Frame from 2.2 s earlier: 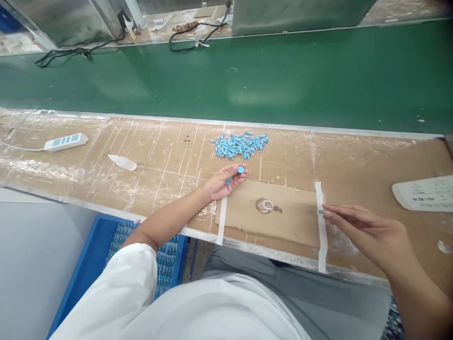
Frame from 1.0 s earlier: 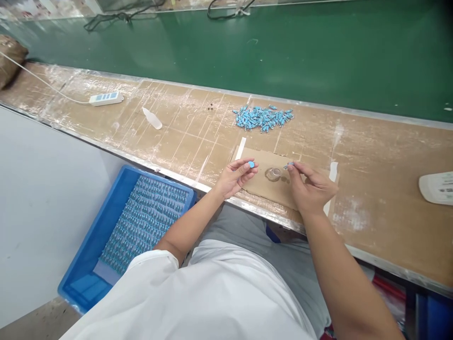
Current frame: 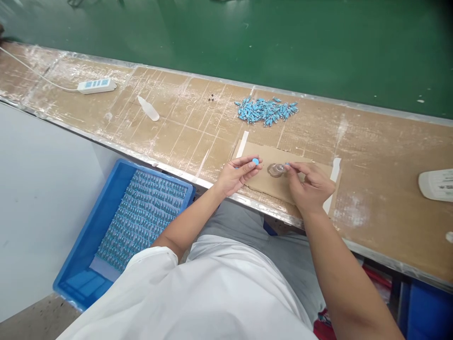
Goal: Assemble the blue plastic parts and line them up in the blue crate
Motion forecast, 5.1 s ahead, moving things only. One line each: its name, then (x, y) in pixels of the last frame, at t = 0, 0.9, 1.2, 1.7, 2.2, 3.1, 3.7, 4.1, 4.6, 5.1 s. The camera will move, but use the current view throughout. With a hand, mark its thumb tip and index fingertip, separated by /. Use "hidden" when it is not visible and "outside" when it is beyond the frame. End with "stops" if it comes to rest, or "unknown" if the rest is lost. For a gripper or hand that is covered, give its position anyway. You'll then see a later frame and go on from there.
round blue plastic cap: (256, 161) (280, 182) (280, 183) (280, 181) (279, 182) (288, 189) (317, 194) (317, 194) (316, 199) (313, 201)
blue plastic stem with metal tip: (285, 165) (297, 181) (295, 181) (293, 180) (291, 182) (301, 192) (336, 197) (335, 194) (334, 190) (330, 194)
left hand: (255, 164)/(256, 157) (279, 181)/(287, 176) (280, 181)/(288, 177) (278, 180)/(284, 177) (278, 180)/(282, 177) (290, 190)/(294, 186) (324, 197)/(322, 191) (321, 194)/(321, 190) (309, 189)/(314, 200) (309, 190)/(313, 199)
right hand: (287, 168)/(289, 166) (300, 185)/(313, 180) (296, 185)/(309, 178) (293, 186)/(308, 178) (289, 187)/(307, 180) (292, 191)/(309, 189) (323, 195)/(345, 196) (326, 193)/(347, 189) (317, 189)/(338, 183) (320, 189)/(337, 187)

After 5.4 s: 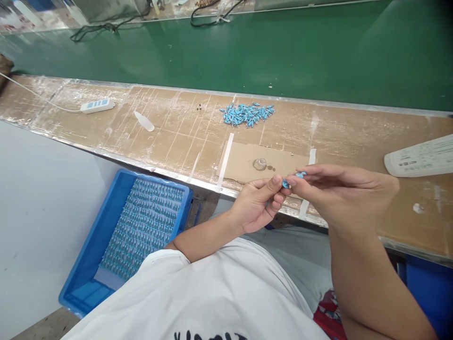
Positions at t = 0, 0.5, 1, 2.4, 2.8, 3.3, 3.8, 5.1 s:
round blue plastic cap: (285, 184) (291, 184) (288, 184) (279, 186) (277, 186) (289, 194) (286, 188) (286, 219)
blue plastic stem with metal tip: (298, 177) (304, 179) (303, 179) (293, 185) (290, 185) (306, 195) (301, 188) (296, 206)
left hand: (282, 174)/(287, 183) (294, 184)/(302, 184) (288, 186)/(292, 176) (282, 189)/(281, 180) (283, 189)/(281, 182) (295, 199)/(289, 186) (291, 193)/(288, 182) (287, 234)/(272, 215)
right hand: (287, 174)/(302, 166) (296, 179)/(313, 170) (292, 180)/(306, 172) (289, 191)/(304, 181) (284, 188)/(296, 179) (292, 195)/(314, 189) (292, 189)/(307, 181) (279, 215)/(293, 197)

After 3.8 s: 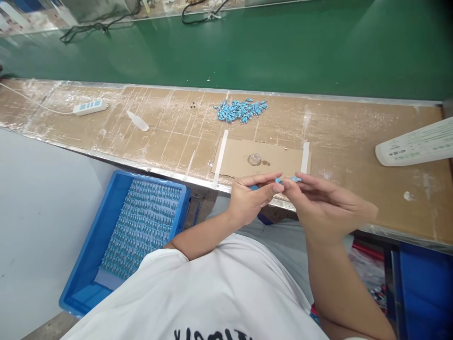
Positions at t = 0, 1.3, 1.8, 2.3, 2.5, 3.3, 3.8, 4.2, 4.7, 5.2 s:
round blue plastic cap: (278, 180) (277, 211) (279, 210) (277, 204) (277, 206) (277, 207) (275, 207) (277, 202) stops
blue plastic stem with metal tip: (292, 179) (287, 198) (286, 196) (286, 192) (285, 193) (282, 194) (280, 192) stops
left hand: (283, 184)/(280, 175) (280, 225)/(265, 207) (285, 234)/(272, 209) (276, 213)/(271, 198) (278, 217)/(269, 200) (280, 214)/(271, 205) (277, 210)/(271, 204) (280, 216)/(276, 197) (276, 204)/(275, 205) (275, 204)/(275, 201)
right hand: (284, 181)/(298, 173) (271, 207)/(284, 188) (276, 204)/(291, 187) (276, 202)/(288, 187) (278, 201)/(288, 188) (279, 199)/(281, 189) (275, 200)/(280, 188) (277, 194)/(285, 185) (272, 200)/(283, 184) (280, 194)/(284, 185)

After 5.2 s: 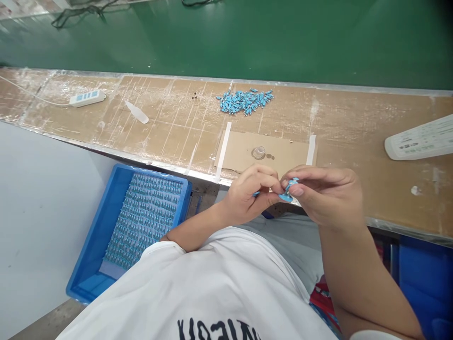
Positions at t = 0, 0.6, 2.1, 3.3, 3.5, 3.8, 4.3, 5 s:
round blue plastic cap: (285, 197) (278, 195) hidden (198, 115) stops
blue plastic stem with metal tip: (292, 183) (285, 180) hidden (197, 112) stops
round blue plastic cap: hidden hidden (173, 172) (235, 163) (233, 166) (221, 162) stops
left hand: (282, 198)/(282, 195) (275, 197)/(274, 192) (165, 159)/(171, 152) (217, 158)/(227, 152) (225, 166)/(235, 158) (218, 162)/(220, 155) (213, 163)/(213, 157) (216, 162)/(215, 156)

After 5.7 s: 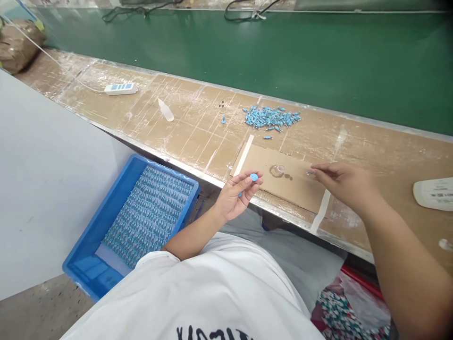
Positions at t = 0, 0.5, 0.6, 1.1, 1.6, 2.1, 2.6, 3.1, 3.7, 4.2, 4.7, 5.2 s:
round blue plastic cap: (253, 177) (256, 180) (256, 179) (256, 180) (257, 180) (258, 178) (267, 179) (273, 184) (272, 183) (271, 184) (273, 188) (279, 189)
blue plastic stem with metal tip: (311, 172) (308, 172) (308, 172) (298, 165) (286, 166) (293, 163) (292, 176) (285, 183) (282, 182) (280, 184) (285, 187) (291, 190)
round blue plastic cap: (240, 195) (244, 198) (243, 198) (244, 198) (243, 197) hidden hidden hidden (250, 192) (250, 193) (250, 194) (256, 196)
left hand: (252, 180)/(253, 173) (253, 182)/(255, 176) (253, 182)/(255, 176) (254, 183)/(255, 176) (254, 182)/(255, 176) (255, 180)/(257, 175) (266, 179)/(267, 175) (274, 185)/(274, 178) (273, 184)/(273, 178) (273, 187)/(271, 180) (276, 191)/(275, 184) (282, 194)/(281, 186)

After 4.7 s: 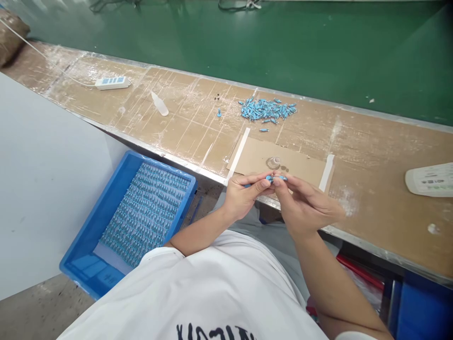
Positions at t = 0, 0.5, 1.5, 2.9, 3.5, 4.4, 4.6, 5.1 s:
round blue plastic cap: (269, 178) (275, 180) (278, 179) (279, 189) (270, 185) (260, 163) (231, 129) (222, 118)
blue plastic stem with metal tip: (280, 178) (286, 180) (291, 178) (290, 178) (281, 178) (267, 158) (234, 126) (223, 113)
round blue plastic cap: (246, 186) (252, 187) (256, 188) hidden (251, 189) (229, 178) (213, 175) (190, 175)
left hand: (271, 181)/(271, 175) (277, 184)/(277, 176) (281, 183)/(279, 175) (274, 184)/(281, 192) (270, 185)/(271, 181) (244, 167)/(249, 159) (210, 154)/(222, 154) (188, 163)/(191, 163)
right hand: (274, 182)/(285, 176) (279, 185)/(293, 178) (284, 177)/(297, 170) (278, 184)/(291, 174) (274, 181)/(283, 173) (265, 157)/(272, 149) (233, 125)/(243, 119) (225, 120)/(229, 113)

